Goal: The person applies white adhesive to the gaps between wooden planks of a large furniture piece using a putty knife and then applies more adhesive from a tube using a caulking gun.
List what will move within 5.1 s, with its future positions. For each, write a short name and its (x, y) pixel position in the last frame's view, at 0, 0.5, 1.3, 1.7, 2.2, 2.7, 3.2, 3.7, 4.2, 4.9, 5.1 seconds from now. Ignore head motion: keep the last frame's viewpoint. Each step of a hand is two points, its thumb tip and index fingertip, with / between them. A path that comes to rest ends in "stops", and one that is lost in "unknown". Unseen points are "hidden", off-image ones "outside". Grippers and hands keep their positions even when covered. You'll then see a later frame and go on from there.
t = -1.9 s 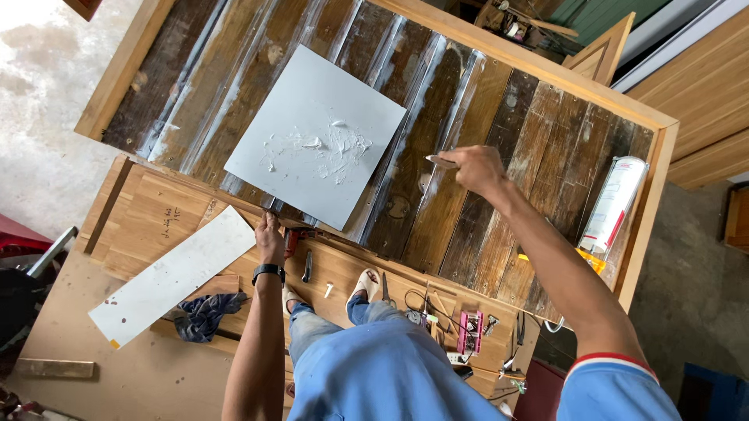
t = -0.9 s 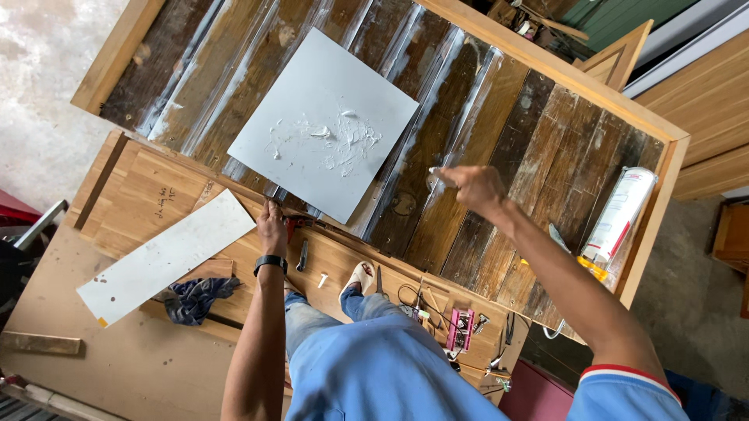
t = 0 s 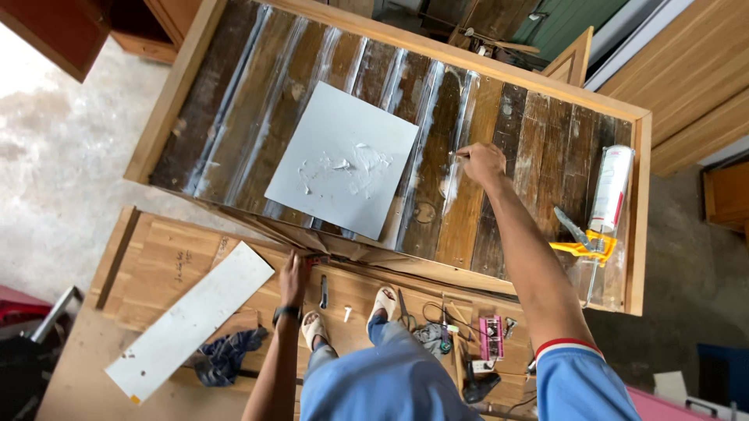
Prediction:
metal putty knife: (461, 156) (456, 180) (470, 174) (453, 178) (446, 206) (456, 213) (429, 226) (368, 131) (365, 143) (378, 170) (397, 189)
left hand: (309, 259)/(307, 251) (248, 376)/(251, 368) (228, 363)/(234, 358) (249, 380)/(259, 389) (295, 315)/(300, 305) (349, 246)/(357, 244) (341, 219)/(279, 214) (358, 228)/(312, 226) (357, 222)/(307, 240) stops
right hand: (466, 169)/(447, 158) (453, 184)/(448, 181) (469, 179)/(465, 174) (463, 190)/(449, 184) (463, 220)/(446, 216) (468, 232)/(449, 213) (445, 240)/(426, 231) (377, 135)/(373, 145) (381, 145)/(365, 150) (393, 170)/(370, 172) (409, 195)/(392, 192)

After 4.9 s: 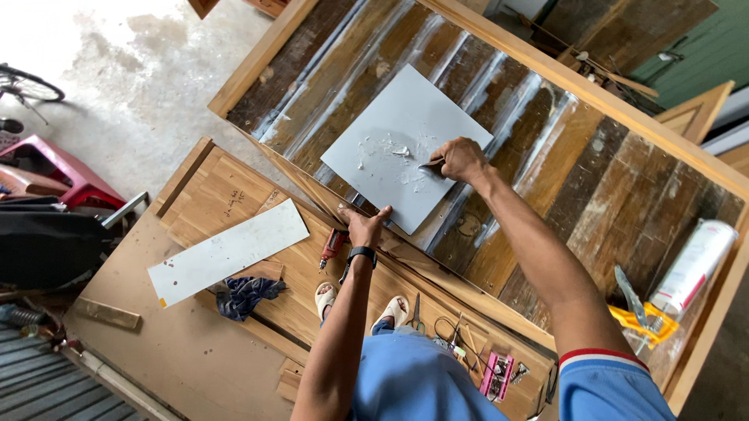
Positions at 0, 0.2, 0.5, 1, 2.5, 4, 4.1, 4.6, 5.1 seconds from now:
metal putty knife: (434, 166) (448, 190) (513, 221) (497, 242) (483, 259) (495, 268) (506, 243) (491, 236) (472, 271)
left hand: (395, 210)/(344, 213) (393, 211)/(344, 212) (395, 212)/(346, 211) (391, 210)/(344, 212) (232, 321)/(226, 321) (234, 294)/(228, 292) (231, 290)/(224, 289) (239, 322)/(237, 326) (250, 271)/(247, 267)
right hand: (449, 170)/(427, 165) (458, 200)/(441, 191) (528, 231)/(505, 226) (502, 253)/(488, 243) (499, 269)/(487, 256) (490, 267)/(490, 258) (502, 237)/(502, 231) (499, 245)/(491, 237) (488, 282)/(469, 264)

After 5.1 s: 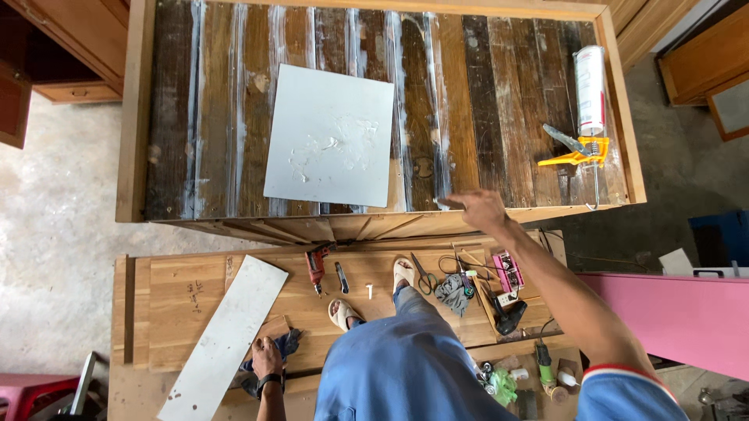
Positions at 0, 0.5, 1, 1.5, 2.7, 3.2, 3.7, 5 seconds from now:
metal putty knife: (451, 202) (465, 138) (447, 157) (452, 200) (616, 130) (488, 124) (500, 125) (500, 125)
yellow caulking gun with white adhesive tube: (591, 118) (591, 118) (591, 118) (591, 118) (591, 118) (591, 118) (591, 118) (373, 190)
left hand: (266, 341)/(259, 340) (275, 372)/(276, 379) (315, 368)/(313, 370) (296, 351)/(292, 351) (464, 194)/(462, 186) (484, 191)/(479, 183) (411, 254)/(413, 249) (312, 206)/(322, 181)
right hand: (467, 202)/(443, 199) (472, 142)/(458, 136) (461, 160)/(442, 162) (471, 203)/(447, 203) (611, 144)/(619, 141) (493, 131)/(499, 125) (558, 132)/(580, 120) (472, 230)/(485, 205)

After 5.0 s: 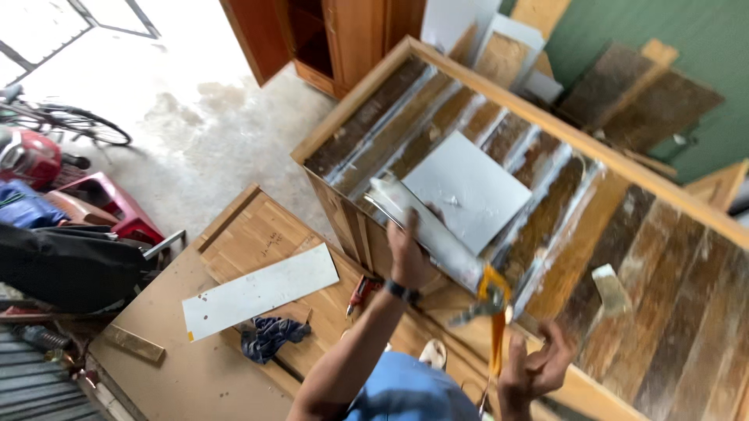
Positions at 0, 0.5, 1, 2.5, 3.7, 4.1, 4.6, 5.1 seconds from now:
yellow caulking gun with white adhesive tube: (456, 260) (521, 276) (537, 275) (590, 234) (557, 246) (446, 233) (370, 170) (375, 160)
left hand: (413, 218)/(429, 212) (502, 229)/(501, 226) (529, 232)/(514, 232) (473, 284)/(477, 268) (459, 290)/(468, 275) (432, 240)/(419, 221) (391, 161)/(380, 156) (389, 160)/(370, 151)
right hand: (517, 338)/(542, 327) (520, 342)/(522, 324) (564, 319)/(546, 309) (608, 260)/(618, 262) (600, 277)/(609, 287) (437, 311)/(438, 291) (439, 361)/(427, 355) (602, 310)/(629, 331)

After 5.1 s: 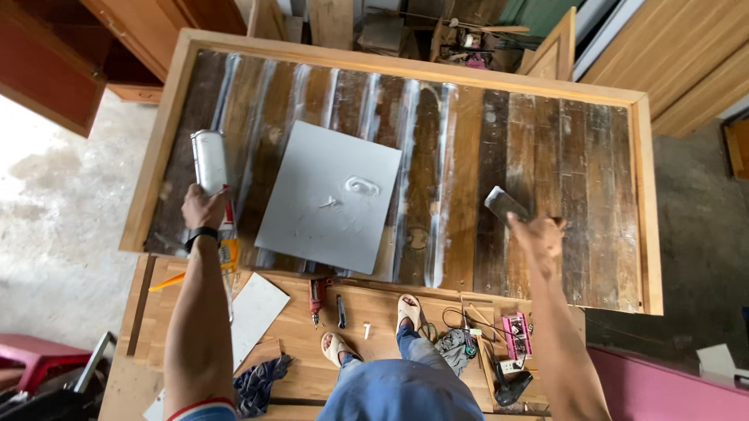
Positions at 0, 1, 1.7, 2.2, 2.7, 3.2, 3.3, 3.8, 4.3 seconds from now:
metal putty knife: (507, 207) (383, 179) (363, 174) (383, 163) (509, 95) (492, 84) stops
yellow caulking gun with white adhesive tube: (219, 199) (203, 217) stops
left hand: (235, 191)/(209, 191) (371, 272)/(319, 264) (372, 272)/(332, 262) (370, 270)/(329, 262) (334, 293)/(333, 298) (353, 292)/(339, 289) stops
right hand: (504, 220)/(533, 223) (402, 174)/(384, 175) (373, 167)/(367, 177) (389, 174)/(382, 167) (505, 96)/(518, 79) (500, 81)/(488, 75) (498, 78)/(486, 77) (507, 89)/(490, 85) (499, 80)/(482, 81)

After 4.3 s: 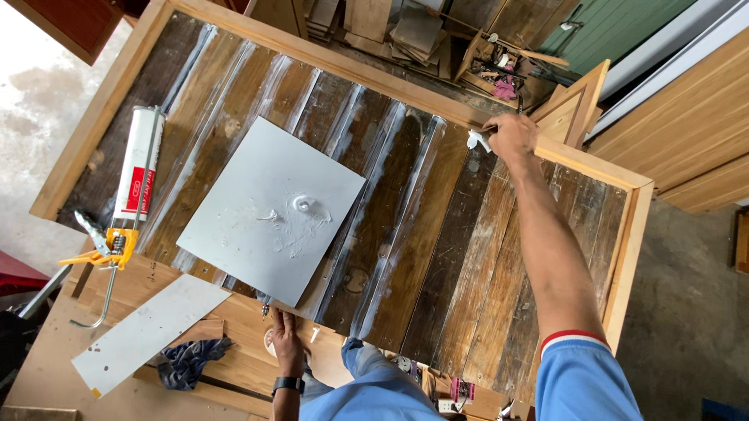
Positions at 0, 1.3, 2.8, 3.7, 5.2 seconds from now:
metal putty knife: (483, 136) (480, 159) (465, 187) (480, 183) (485, 133)
right hand: (498, 132)/(480, 127) (492, 160)/(477, 151) (478, 196)/(463, 188) (495, 190)/(478, 180) (505, 133)/(486, 124)

